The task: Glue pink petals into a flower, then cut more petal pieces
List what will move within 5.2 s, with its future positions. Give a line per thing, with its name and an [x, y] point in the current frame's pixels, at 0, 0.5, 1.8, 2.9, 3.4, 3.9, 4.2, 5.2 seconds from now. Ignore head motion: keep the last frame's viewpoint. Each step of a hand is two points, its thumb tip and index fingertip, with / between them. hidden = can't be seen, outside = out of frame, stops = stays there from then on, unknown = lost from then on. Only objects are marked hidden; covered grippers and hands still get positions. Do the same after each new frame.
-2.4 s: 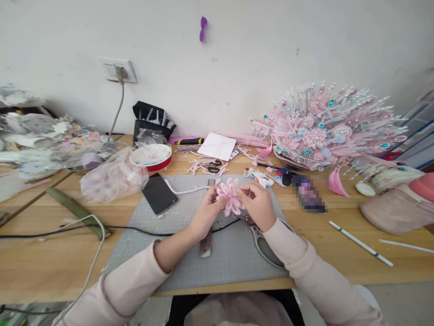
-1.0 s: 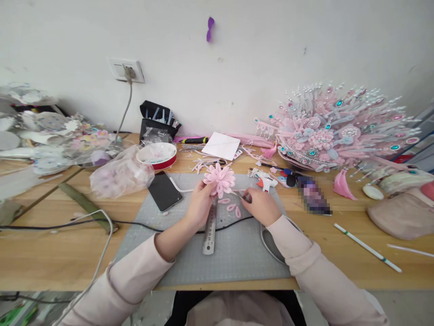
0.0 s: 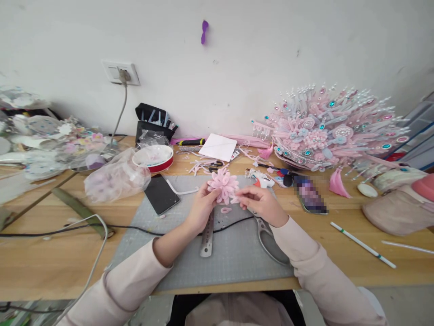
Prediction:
pink fabric flower: [224, 186] [231, 198] [221, 186] [222, 187] [219, 187] [217, 187] [216, 186] [221, 191]
white hot glue gun: [262, 180] [262, 180] [260, 183] [256, 176] [278, 171] [251, 171] [245, 175] [245, 175]
large silver scissors: [262, 226] [262, 226] [262, 226] [262, 226] [262, 226] [262, 226] [250, 219] [280, 208]
left hand: [224, 189]/[221, 184] [231, 196]/[229, 194] [221, 187]/[219, 186] [220, 191]/[218, 185] [212, 179]/[215, 181] [210, 179]/[213, 182] [207, 179]/[209, 182] [221, 183]/[220, 182]
right hand: [239, 199]/[235, 199] [240, 192]/[237, 192] [270, 176]/[265, 178] [256, 184]/[256, 191] [268, 172]/[267, 174] [248, 181]/[249, 185] [239, 199]/[242, 195] [241, 182]/[249, 186]

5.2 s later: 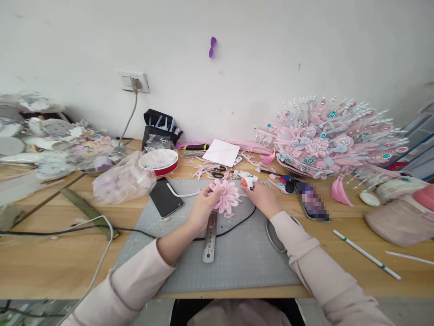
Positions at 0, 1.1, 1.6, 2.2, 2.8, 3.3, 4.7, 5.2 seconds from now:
pink fabric flower: [225, 196] [227, 199] [233, 208] [233, 203] [233, 202] [233, 203] [230, 208] [229, 209]
white hot glue gun: [248, 180] [262, 174] [254, 180] [258, 178] [258, 178] [259, 178] [250, 180] [250, 180]
left hand: [225, 187]/[224, 186] [223, 191]/[221, 195] [233, 198]/[228, 194] [224, 191]/[217, 181] [227, 196]/[223, 183] [227, 194]/[225, 187] [230, 197]/[229, 197] [226, 196]/[224, 200]
right hand: [243, 187]/[251, 191] [256, 179]/[259, 184] [237, 194]/[239, 190] [240, 190]/[246, 187] [238, 191]/[244, 189] [239, 190]/[244, 191] [234, 195]/[237, 195] [234, 196]/[237, 196]

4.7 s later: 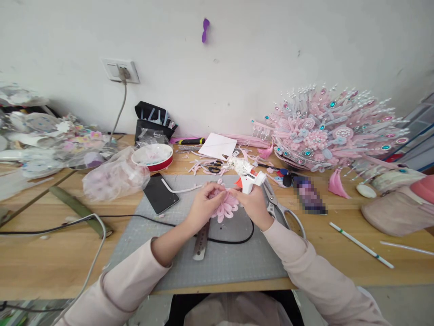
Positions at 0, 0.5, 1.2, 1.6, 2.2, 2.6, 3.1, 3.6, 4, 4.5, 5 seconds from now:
pink fabric flower: [226, 204] [225, 205] [225, 203] [227, 201] [228, 200] [226, 203] [225, 202] [211, 181] [206, 178] stops
white hot glue gun: [247, 175] [247, 175] [248, 175] [254, 174] [254, 174] [253, 174] [253, 175] [254, 180] [237, 185] stops
left hand: [226, 192]/[225, 193] [222, 192]/[220, 195] [221, 192]/[220, 192] [220, 187]/[222, 188] [229, 191]/[228, 190] [232, 194]/[227, 194] [229, 191]/[225, 195] [207, 175]/[204, 177] stops
right hand: [230, 190]/[233, 191] [230, 192]/[234, 191] [231, 190]/[235, 190] [233, 187]/[239, 187] [239, 181]/[241, 181] [238, 183]/[242, 184] [239, 183]/[244, 191] [242, 184]/[246, 198] [233, 197]/[230, 195] stops

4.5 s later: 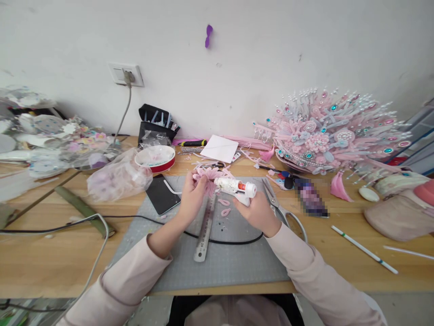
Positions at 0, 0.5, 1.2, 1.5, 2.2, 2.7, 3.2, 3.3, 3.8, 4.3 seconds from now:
pink fabric flower: [208, 178] [208, 178] [211, 182] [218, 189] [222, 195] [224, 196] [227, 199] [228, 199] [232, 200] [232, 203]
white hot glue gun: [237, 187] [236, 187] [258, 173] [252, 185] [249, 190] stops
left hand: [206, 176]/[204, 176] [206, 175]/[204, 177] [207, 178]/[206, 180] [214, 181]/[212, 184] [219, 187]/[218, 189] [223, 187]/[220, 190] [226, 191]/[222, 192] [225, 191]/[222, 193] [229, 193]/[226, 196] [231, 195]/[227, 197]
right hand: [234, 200]/[231, 200] [234, 200]/[232, 200] [251, 180]/[247, 189] [245, 187]/[251, 199] [255, 189]/[255, 182] [250, 185]/[250, 183] [249, 183]/[248, 184] [253, 180]/[247, 180] [243, 189]/[240, 190] [239, 194]/[233, 196]

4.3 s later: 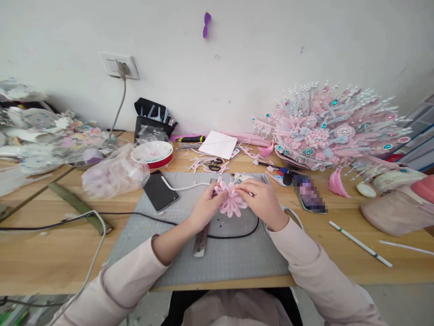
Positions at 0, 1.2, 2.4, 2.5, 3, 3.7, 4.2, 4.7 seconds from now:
pink fabric flower: [231, 199] [231, 202] [216, 180] [217, 181] [221, 191] [222, 190] [230, 200] [230, 204]
pink looped petal: hidden hidden [223, 209] [225, 209] [238, 187] [234, 188] [230, 188] [230, 189]
left hand: [230, 191]/[225, 193] [231, 194]/[228, 195] [212, 180]/[209, 178] [213, 180]/[211, 179] [224, 183]/[221, 185] [217, 184]/[216, 186] [229, 191]/[227, 194] [227, 191]/[226, 198]
right hand: [238, 190]/[232, 192] [235, 189]/[229, 190] [225, 211]/[224, 213] [227, 210]/[225, 212] [244, 189]/[236, 189] [264, 191]/[257, 195] [233, 192]/[233, 191] [234, 192]/[232, 192]

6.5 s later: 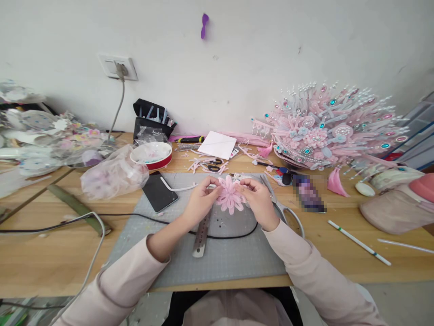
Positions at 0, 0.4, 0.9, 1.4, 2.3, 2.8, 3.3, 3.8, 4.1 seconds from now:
pink fabric flower: [230, 195] [230, 195] [231, 197] [231, 201] [230, 201] [231, 204] [231, 202] [231, 205] [233, 205]
left hand: [224, 187]/[220, 188] [223, 189]/[216, 191] [225, 191]/[218, 192] [224, 194]/[227, 185] [224, 192]/[220, 193] [229, 192]/[222, 195] [227, 193]/[226, 192] [227, 195]/[227, 196] [228, 197]/[228, 196]
right hand: [235, 185]/[238, 186] [235, 185]/[238, 186] [233, 186]/[237, 187] [231, 190]/[236, 189] [233, 189]/[232, 189] [230, 191]/[233, 190] [233, 189]/[231, 184] [236, 194]/[228, 191] [235, 194]/[233, 196]

